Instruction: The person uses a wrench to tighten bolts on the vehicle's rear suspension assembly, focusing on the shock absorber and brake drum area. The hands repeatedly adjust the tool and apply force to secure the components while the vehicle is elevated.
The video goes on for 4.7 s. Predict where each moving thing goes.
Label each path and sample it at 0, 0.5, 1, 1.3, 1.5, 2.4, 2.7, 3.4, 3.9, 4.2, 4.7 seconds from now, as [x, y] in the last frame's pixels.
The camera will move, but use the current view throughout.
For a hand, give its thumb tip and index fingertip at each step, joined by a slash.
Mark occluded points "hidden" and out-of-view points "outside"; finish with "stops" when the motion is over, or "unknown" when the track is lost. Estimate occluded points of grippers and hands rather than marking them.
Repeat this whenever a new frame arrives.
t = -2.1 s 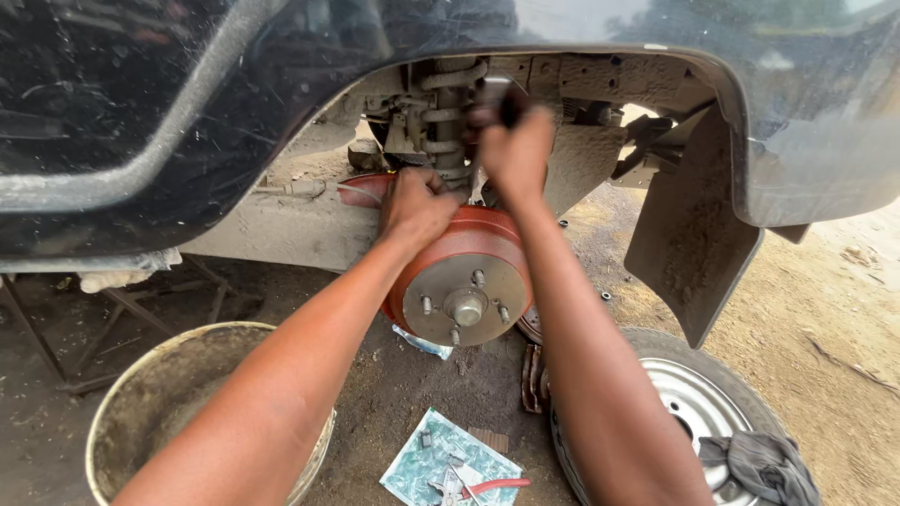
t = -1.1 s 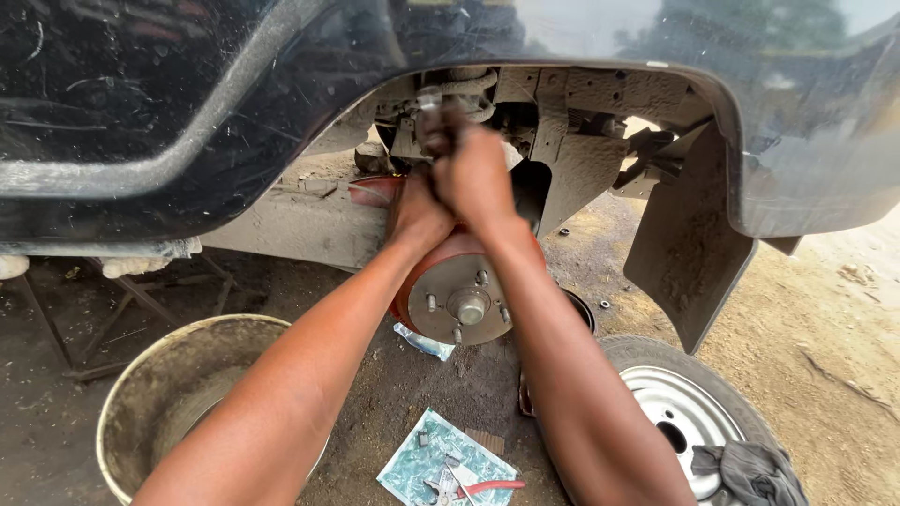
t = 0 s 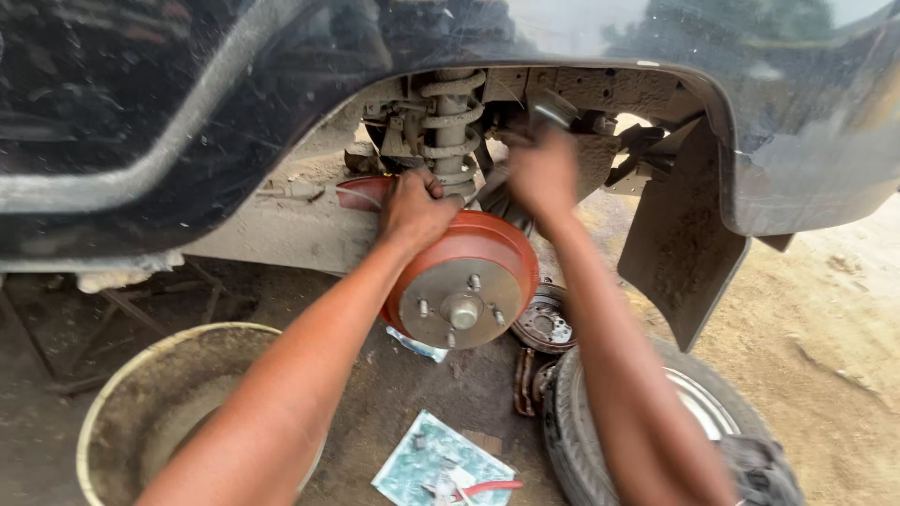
silver ring wrench: [509, 163] [458, 129] [519, 171] [521, 160] [419, 129] [511, 197] [516, 212] [456, 177] [400, 143] [519, 197] [523, 204]
left hand: [453, 197]/[433, 194] [455, 194]/[448, 190] [459, 193]/[442, 206] [460, 196]/[442, 203] [457, 192]/[443, 187] [456, 198]/[437, 211] [456, 198]/[438, 211] [458, 192]/[443, 179] [444, 202]/[436, 195] [451, 200]/[441, 202] [445, 206]/[439, 209]
right hand: [504, 147]/[514, 140] [459, 134]/[462, 88] [534, 158]/[535, 152] [513, 151]/[521, 133] [429, 148]/[437, 133] [547, 177]/[542, 170] [535, 204]/[535, 201] [395, 149]/[391, 131] [415, 164]/[408, 137] [550, 186]/[547, 183] [548, 191]/[542, 186]

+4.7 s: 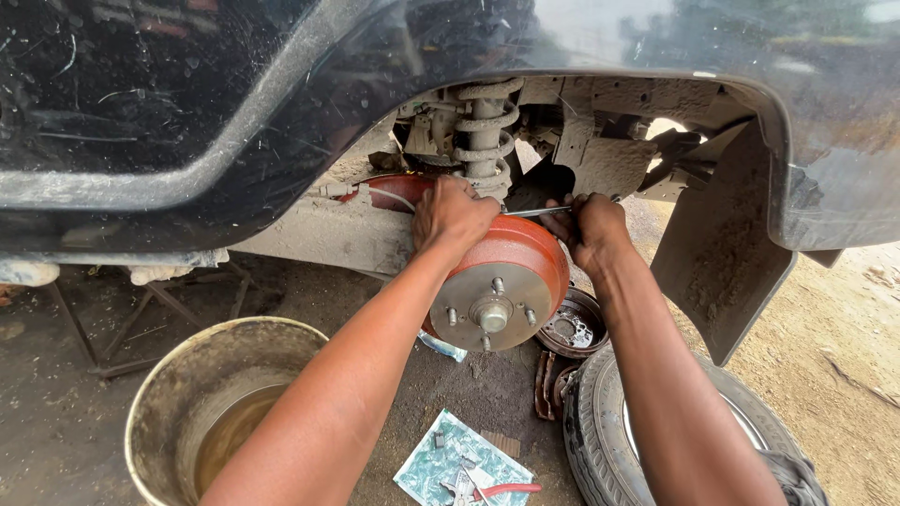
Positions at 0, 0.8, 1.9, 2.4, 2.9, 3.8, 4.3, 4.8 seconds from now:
silver ring wrench: [557, 208] [549, 193] [551, 171] [449, 151] [507, 146] [551, 207] stops
left hand: [483, 211]/[475, 214] [477, 206]/[472, 205] [481, 208]/[473, 209] [493, 200]/[466, 190] [482, 202]/[469, 198] [484, 204]/[471, 206] [494, 205]/[467, 196] [471, 209]/[465, 199]
right hand: [584, 196]/[577, 191] [580, 173]/[568, 172] [569, 165]/[574, 154] [458, 157]/[458, 133] [507, 134]/[516, 118] [578, 203]/[569, 203] [429, 156]/[432, 153] [579, 195]/[568, 193]

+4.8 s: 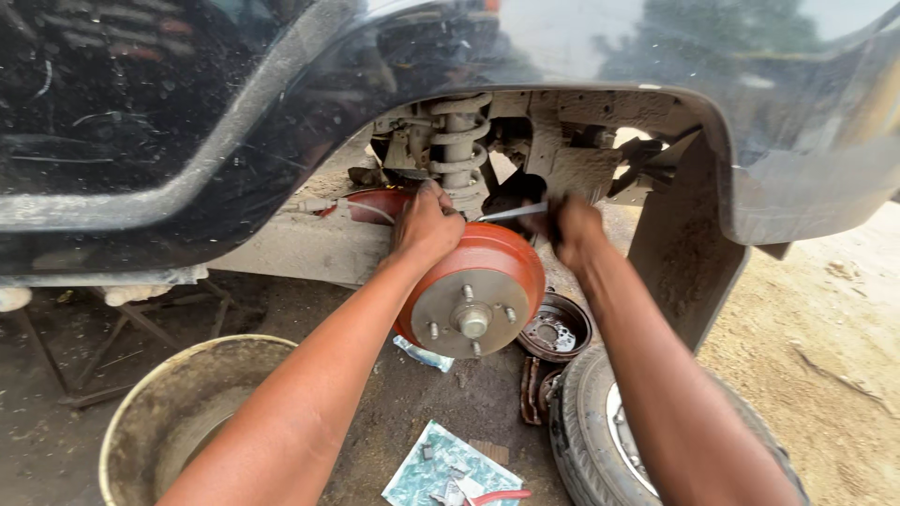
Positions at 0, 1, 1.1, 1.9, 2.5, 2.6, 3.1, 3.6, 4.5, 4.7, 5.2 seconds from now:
silver ring wrench: [533, 208] [526, 221] [526, 221] [520, 236] [470, 195] [496, 190] [523, 240] [522, 238] [530, 206] [537, 226] [520, 233]
left hand: [449, 213]/[444, 203] [461, 214]/[447, 217] [461, 215]/[447, 217] [454, 222]/[437, 219] [454, 227]/[437, 219] [456, 228]/[440, 219] [457, 225]/[447, 223] [461, 230]/[443, 224] [464, 230]/[447, 222] [469, 227]/[456, 232] [501, 224]/[476, 232]
right hand: [554, 196]/[544, 195] [545, 219]/[544, 215] [548, 217]/[542, 215] [540, 229]/[532, 227] [484, 180]/[475, 163] [516, 180]/[515, 165] [545, 235]/[538, 233] [545, 227]/[537, 227] [541, 199]/[540, 183] [545, 220]/[536, 219] [523, 227]/[519, 225]

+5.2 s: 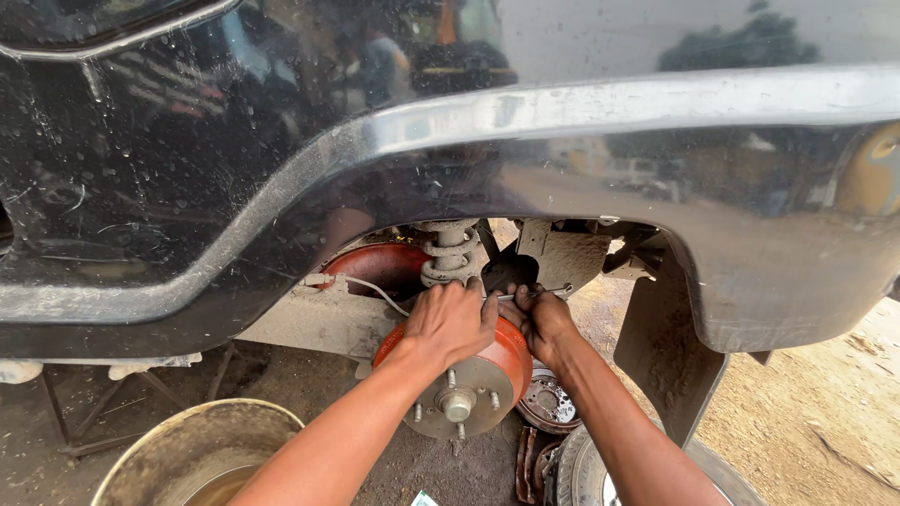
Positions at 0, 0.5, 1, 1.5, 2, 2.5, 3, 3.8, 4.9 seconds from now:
silver ring wrench: [517, 295] [515, 289] [513, 295] [490, 260] [508, 282] [522, 298] [515, 295] [502, 279] [495, 344]
left hand: [492, 296]/[470, 300] [497, 306]/[458, 295] [475, 300]/[461, 299] [448, 289]/[448, 282] [447, 287]/[433, 279] [452, 296]/[452, 294] [447, 295]/[450, 297] [452, 303]/[452, 297] [450, 287]/[454, 280]
right hand: [521, 290]/[516, 287] [520, 285]/[516, 283] [520, 289]/[511, 289] [513, 269]/[510, 259] [455, 272]/[462, 260] [532, 289]/[519, 287] [525, 292]/[521, 288] [530, 286]/[533, 277] [552, 263]/[556, 258]

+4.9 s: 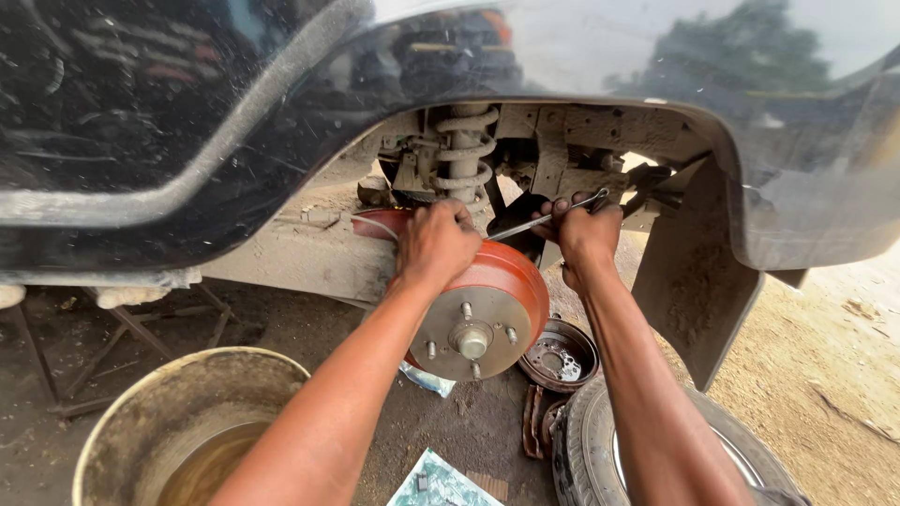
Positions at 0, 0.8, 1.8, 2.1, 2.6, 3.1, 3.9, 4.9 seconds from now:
silver ring wrench: [546, 218] [521, 228] stops
left hand: [460, 228]/[465, 222] [472, 214]/[461, 220] [445, 239]/[437, 242] [423, 256]/[411, 261] [395, 273]/[384, 285] [443, 247]/[435, 243] [445, 245]/[451, 237] [480, 234]/[462, 242]
right hand: [567, 203]/[571, 198] [549, 257]/[589, 247] [540, 270]/[544, 270] [536, 261]/[541, 260] [496, 236]/[497, 226] [531, 267]/[544, 283] [533, 232]/[541, 236] [528, 218]/[540, 204]

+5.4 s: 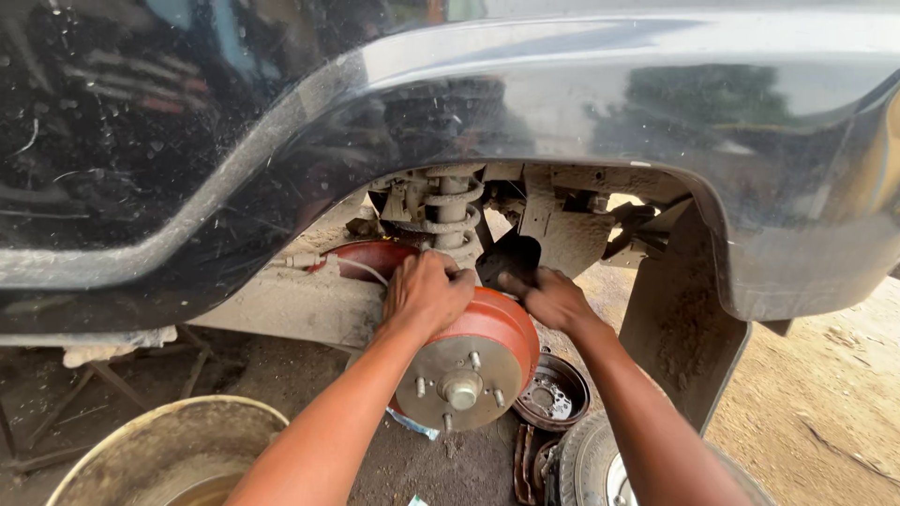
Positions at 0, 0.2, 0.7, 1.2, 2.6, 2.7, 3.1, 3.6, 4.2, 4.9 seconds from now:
silver ring wrench: [509, 292] [513, 291] [525, 289] [521, 298] [514, 292] [516, 293] [515, 287] [515, 281] [528, 283] hidden
left hand: [470, 274]/[455, 272] [467, 275]/[462, 280] [468, 275]/[459, 286] [469, 270]/[456, 276] [468, 271]/[459, 279] [468, 270]/[459, 277] [469, 271]/[457, 270] [461, 272]/[449, 265] [442, 285]/[415, 265] [381, 329]/[372, 338]
right hand: [512, 282]/[527, 296] [514, 296]/[517, 302] [519, 293]/[519, 290] [527, 306]/[516, 297] [522, 299]/[511, 294] [522, 295]/[513, 290] [518, 288]/[510, 284] [504, 280]/[520, 276] [537, 315]/[543, 332] [481, 274]/[491, 270]

